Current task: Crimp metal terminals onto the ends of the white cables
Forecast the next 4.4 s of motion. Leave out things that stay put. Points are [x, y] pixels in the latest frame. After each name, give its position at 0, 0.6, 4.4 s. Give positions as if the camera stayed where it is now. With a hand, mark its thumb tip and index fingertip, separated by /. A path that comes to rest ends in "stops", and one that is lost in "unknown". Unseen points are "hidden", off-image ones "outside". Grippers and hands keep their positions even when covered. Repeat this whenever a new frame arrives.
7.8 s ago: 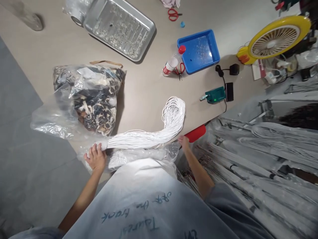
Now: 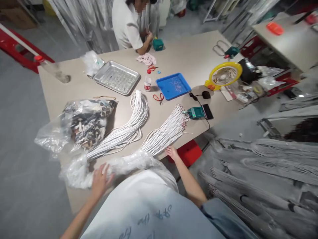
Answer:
bundle of white cables in plastic wrap: [127, 164] [137, 154] [134, 141]
left hand: [112, 173]/[110, 164] [134, 161]/[132, 153] [184, 153]/[186, 147]
right hand: [172, 146]/[170, 146] [170, 142]/[169, 144] [223, 128]/[221, 127]

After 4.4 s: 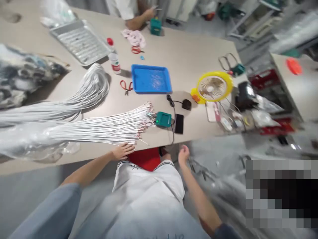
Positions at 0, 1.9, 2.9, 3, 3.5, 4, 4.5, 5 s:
bundle of white cables in plastic wrap: [60, 131] [60, 131] [60, 131] [60, 131] [71, 133] [66, 126] [59, 122] [63, 123]
left hand: [127, 162]/[135, 156] [124, 159]/[129, 152] [126, 150]/[129, 144] [127, 147]/[125, 138] [129, 138]/[125, 125] [128, 122]/[123, 111] [127, 115]/[121, 104] [127, 106]/[122, 101]
right hand: [183, 149]/[183, 147] [164, 142]/[158, 141] [159, 164]/[156, 163] [162, 164]/[160, 165] [161, 127]/[164, 113] [163, 130]/[164, 116] [164, 130]/[161, 118] [164, 131]/[161, 119]

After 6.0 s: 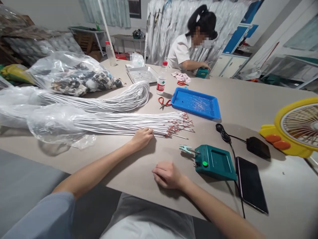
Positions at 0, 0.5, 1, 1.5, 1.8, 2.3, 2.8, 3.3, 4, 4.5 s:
single white cable: hidden [117, 141] [129, 146] [121, 146] [123, 146] [120, 146] [118, 148] [116, 148] stops
left hand: [152, 137]/[151, 139] [150, 139]/[154, 137] [158, 157]/[163, 157] [159, 153]/[161, 155] [160, 155]/[162, 158] [161, 158]/[160, 164] [161, 155]/[162, 157] [162, 157]/[159, 158] stops
right hand: [156, 176]/[154, 177] [155, 171]/[152, 171] [161, 152]/[161, 153] [166, 153]/[165, 152] [164, 155]/[162, 156] [167, 159]/[167, 161] [164, 153]/[163, 152] [163, 153]/[164, 148] [163, 155]/[160, 152] [162, 155]/[162, 155]

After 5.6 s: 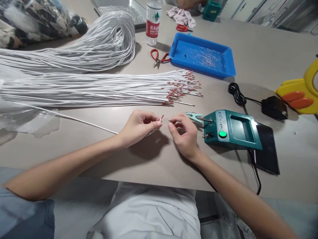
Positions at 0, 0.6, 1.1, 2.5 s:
left hand: [164, 124]/[161, 127] [165, 128]/[161, 133] [169, 127]/[162, 133] [166, 127]/[163, 131]
right hand: [169, 125]/[169, 124] [166, 127]/[167, 116] [166, 126]/[165, 125] [165, 124]/[165, 127]

